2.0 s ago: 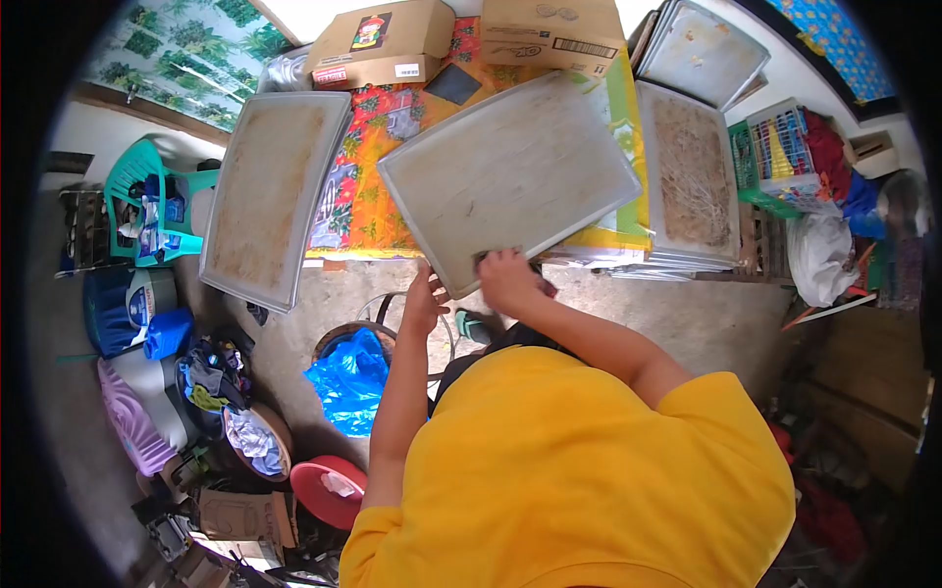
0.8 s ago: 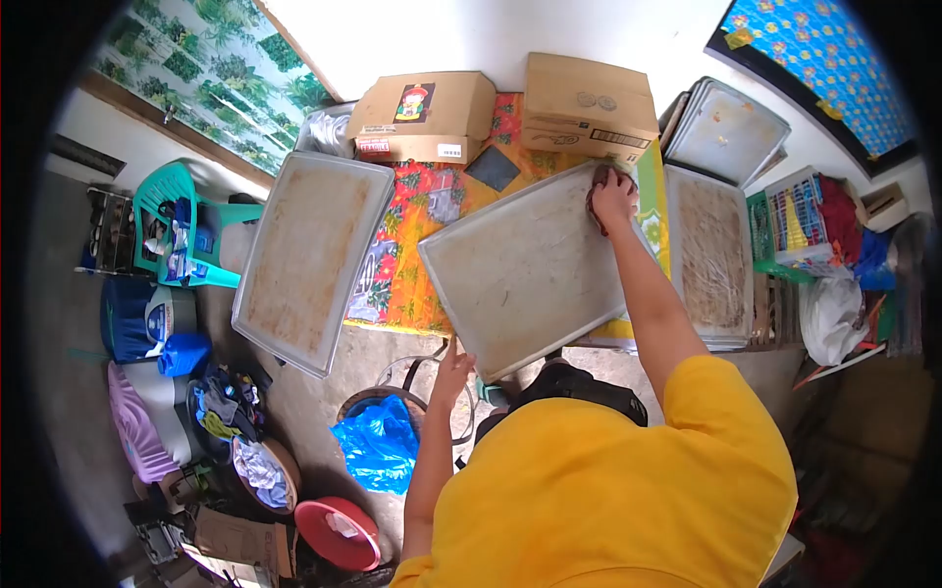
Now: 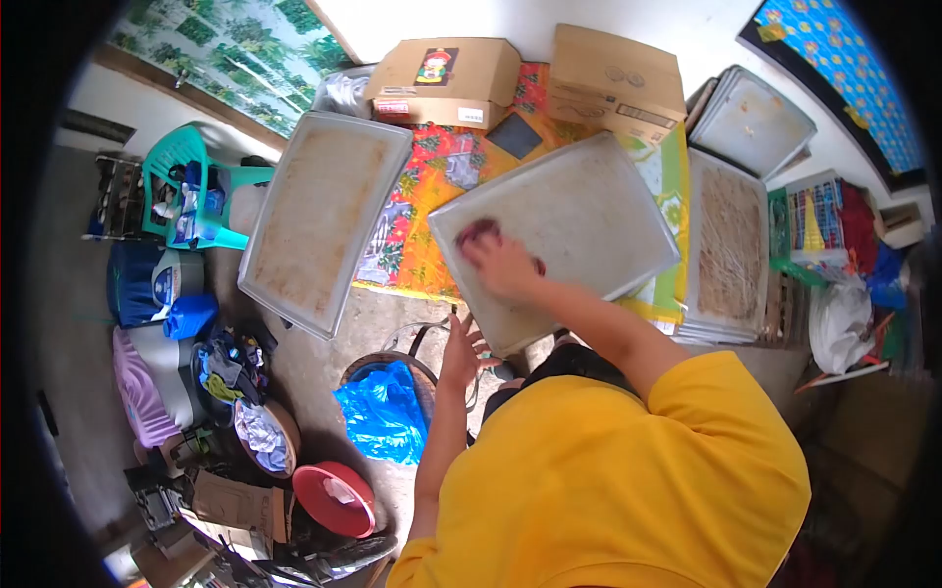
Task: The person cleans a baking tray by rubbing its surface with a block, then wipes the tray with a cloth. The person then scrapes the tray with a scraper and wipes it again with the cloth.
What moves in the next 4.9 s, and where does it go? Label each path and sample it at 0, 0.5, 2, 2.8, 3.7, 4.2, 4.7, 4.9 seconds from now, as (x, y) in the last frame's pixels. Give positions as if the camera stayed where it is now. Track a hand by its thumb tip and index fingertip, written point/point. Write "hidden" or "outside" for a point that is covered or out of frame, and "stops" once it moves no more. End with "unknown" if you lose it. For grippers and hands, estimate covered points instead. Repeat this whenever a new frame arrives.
metal baking tray: (556, 235) (552, 243) (561, 241) (558, 242) (583, 160) (550, 155) (538, 166) (545, 174)
dark red cloth: (489, 241) (632, 255) (620, 176) (550, 268) (549, 137) (561, 179) (445, 316) (551, 256)
left hand: (452, 313)/(474, 312) (483, 330)/(485, 317) (557, 331)/(575, 306) (554, 332)/(568, 309) (537, 160)/(496, 165) (512, 132)/(484, 141) (498, 123)/(470, 137) (501, 129)/(473, 143)
right hand: (485, 267)/(470, 245) (625, 267)/(624, 245) (623, 175)/(625, 152) (555, 268)/(537, 248) (520, 172)/(531, 138) (584, 168)/(593, 161) (444, 308)/(426, 287) (557, 246)/(563, 222)

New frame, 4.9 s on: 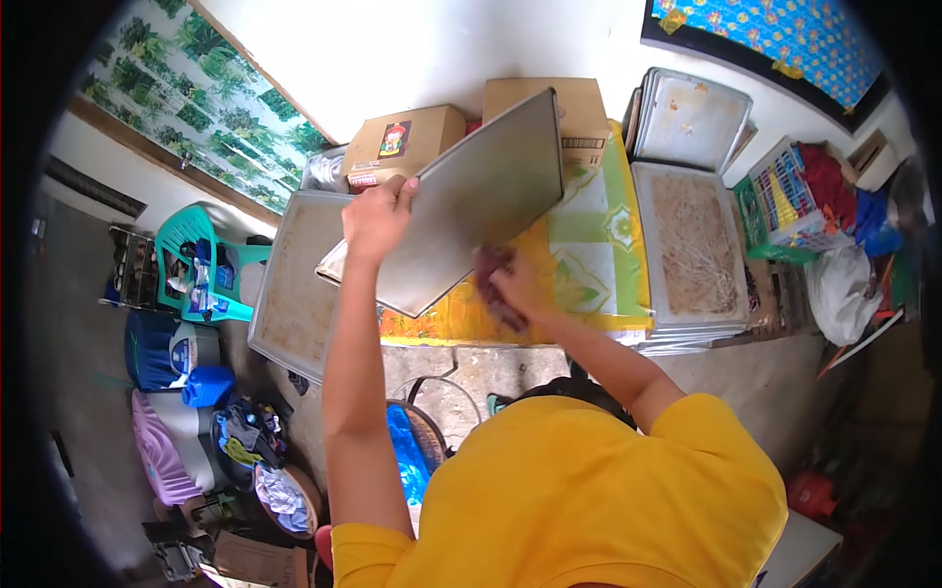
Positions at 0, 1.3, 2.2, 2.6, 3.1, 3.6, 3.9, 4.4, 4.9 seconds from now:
metal baking tray: (459, 209) (485, 212) (484, 210) (483, 212) (461, 224) (453, 234) (453, 234) (467, 222) (473, 227)
dark red cloth: (496, 282) (537, 210) (500, 236) (458, 254) (348, 261) (342, 272) (366, 279) (437, 225) (566, 160)
left hand: (414, 181)/(401, 196) (435, 185)/(428, 192) (432, 179)/(426, 190) (432, 179)/(423, 190) (430, 180)/(422, 188) (433, 184)/(424, 192) (436, 187)/(429, 192) (439, 178)/(433, 183) (438, 187)/(434, 197)
right hand: (498, 272)/(502, 251) (539, 233)/(523, 215) (501, 258)/(500, 225) (426, 272)/(412, 254) (367, 287)/(337, 272) (357, 295)/(330, 277) (387, 301)/(359, 289) (402, 250)/(397, 233) (560, 169)/(568, 140)

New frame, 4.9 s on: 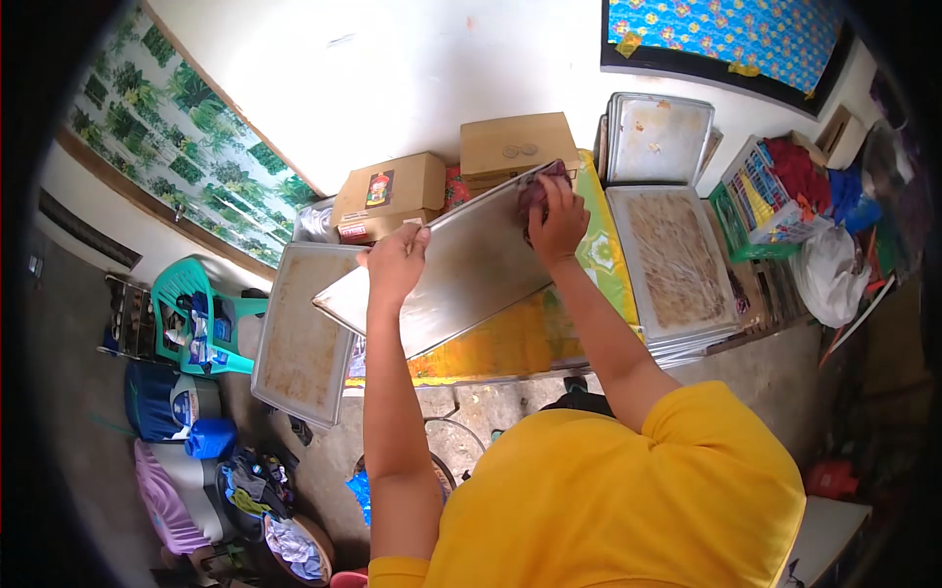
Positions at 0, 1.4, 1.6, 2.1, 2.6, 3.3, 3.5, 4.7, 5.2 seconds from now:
dark red cloth: (539, 194) hidden (417, 383) (460, 346) (463, 251) (512, 218) (525, 216) (528, 241) (550, 228)
right hand: (534, 203)/(538, 175) (387, 388)/(378, 391) (413, 380)/(410, 355) (452, 366)/(429, 363) (462, 273)/(452, 246) (494, 240)/(522, 202) (504, 232)/(534, 198) (517, 247)/(535, 225) (533, 229)/(562, 217)

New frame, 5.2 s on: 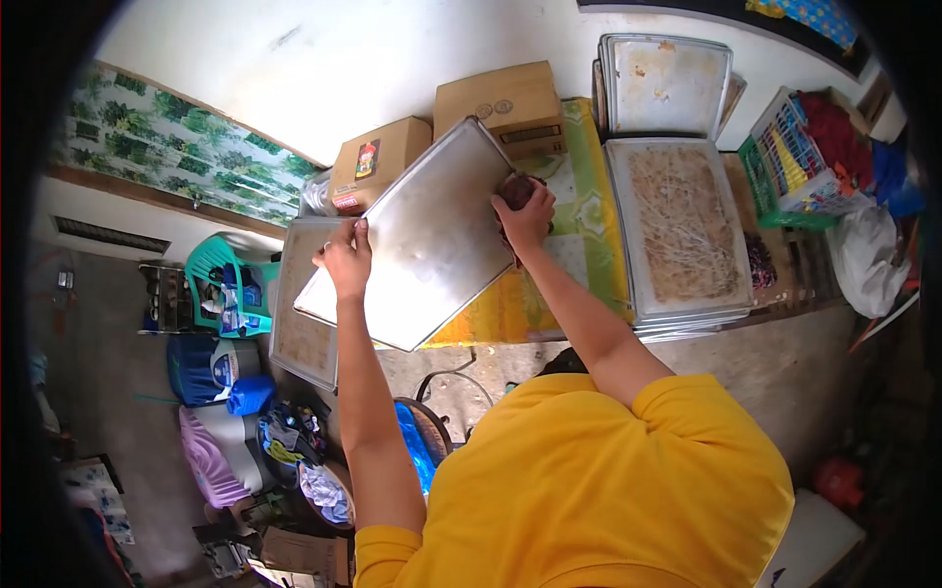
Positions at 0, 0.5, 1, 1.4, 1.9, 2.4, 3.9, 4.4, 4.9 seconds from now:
dark red cloth: (518, 197) (516, 200) (517, 202) (518, 203) (472, 191) (508, 211) (589, 197) (549, 222) (444, 373)
right hand: (497, 200)/(533, 183) (498, 201)/(530, 181) (501, 203)/(531, 182) (501, 203)/(532, 183) (448, 206)/(473, 176) (502, 203)/(526, 189) (587, 177)/(600, 165) (536, 243)/(542, 225) (434, 372)/(430, 361)

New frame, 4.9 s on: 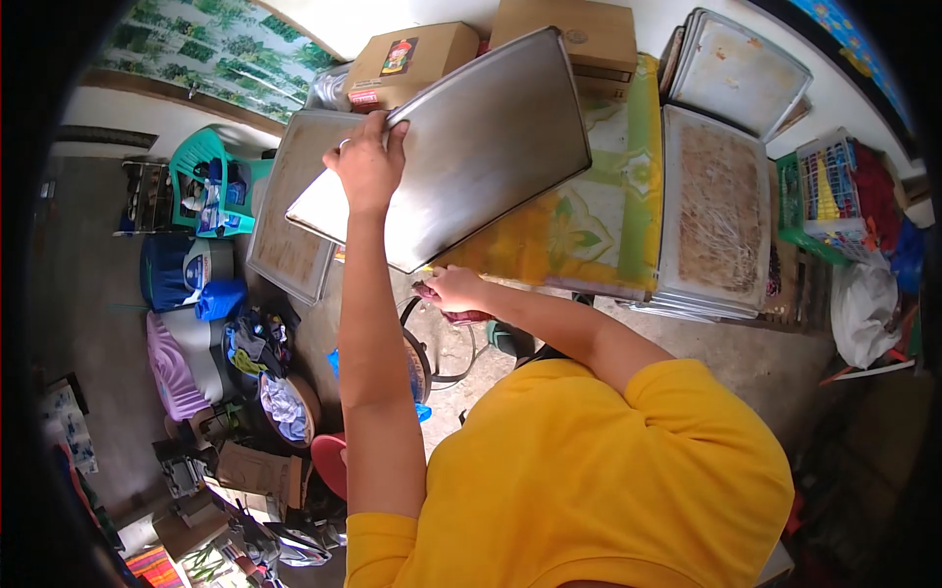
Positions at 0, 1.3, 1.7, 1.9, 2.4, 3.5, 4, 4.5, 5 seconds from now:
metal baking tray: (459, 151) (393, 111) (426, 113) (399, 117) (434, 129) (493, 199) (482, 204) stops
dark red cloth: (446, 303) (448, 326) (466, 294) (475, 278) (648, 117) (616, 232) (507, 237) (512, 168) (426, 180)
left hand: (403, 126)/(384, 120) (286, 125)/(279, 140) (351, 108)/(334, 119) (327, 98)/(308, 110) (379, 144)/(369, 152) (535, 273)/(530, 256) (414, 305)/(425, 306) (425, 304)/(419, 300) (441, 312)/(425, 293)
right hand: (436, 301)/(432, 287) (422, 311)/(430, 300) (364, 274)/(355, 250) (457, 267)/(463, 250) (642, 108)/(662, 97) (609, 234)/(604, 219) (516, 266)/(504, 233) (507, 169)/(515, 142) (424, 204)/(415, 184)

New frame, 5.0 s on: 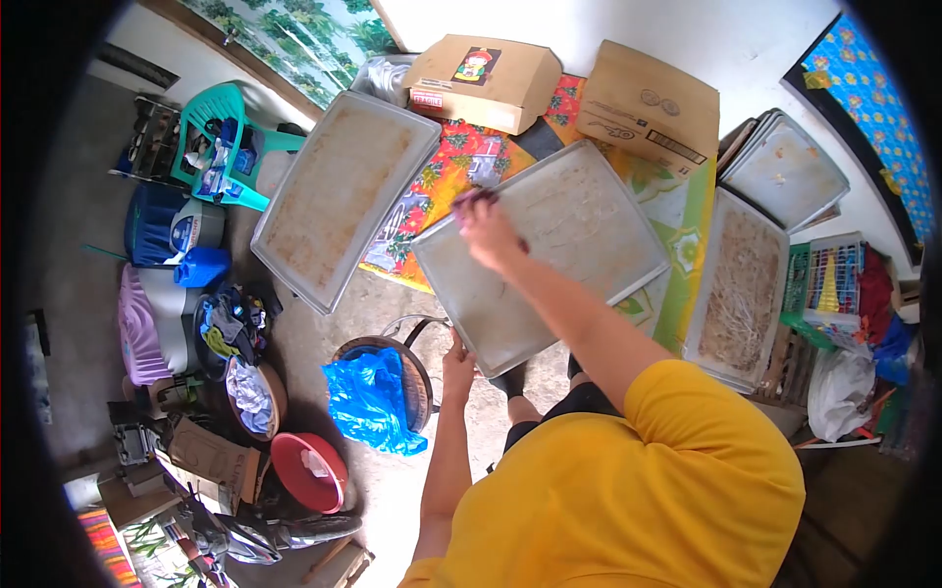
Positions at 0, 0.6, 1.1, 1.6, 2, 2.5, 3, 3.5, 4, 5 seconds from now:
metal baking tray: (540, 253) (541, 251) (523, 260) (391, 263) (346, 231) (345, 194) stops
dark red cloth: (480, 209) (496, 292) (637, 266) (548, 246) (432, 236) (392, 199) (434, 238) (536, 241) (503, 252) (479, 247)
left hand: (473, 353)/(456, 329) (458, 340)/(469, 334) (437, 337)/(453, 339) (312, 364)/(327, 361) (296, 330)/(305, 325) (304, 281)/(297, 276) (356, 267)/(352, 256) (463, 257)/(452, 231) (404, 165)/(385, 147) (436, 207)/(442, 192)
right hand: (473, 234)/(467, 210) (495, 316)/(490, 298) (635, 254)/(654, 227) (534, 220)/(527, 219) (415, 217)/(415, 228) (371, 190)/(376, 190) (413, 222)/(438, 219) (517, 232)/(543, 210) (485, 251)/(503, 226) (462, 240)/(486, 219)

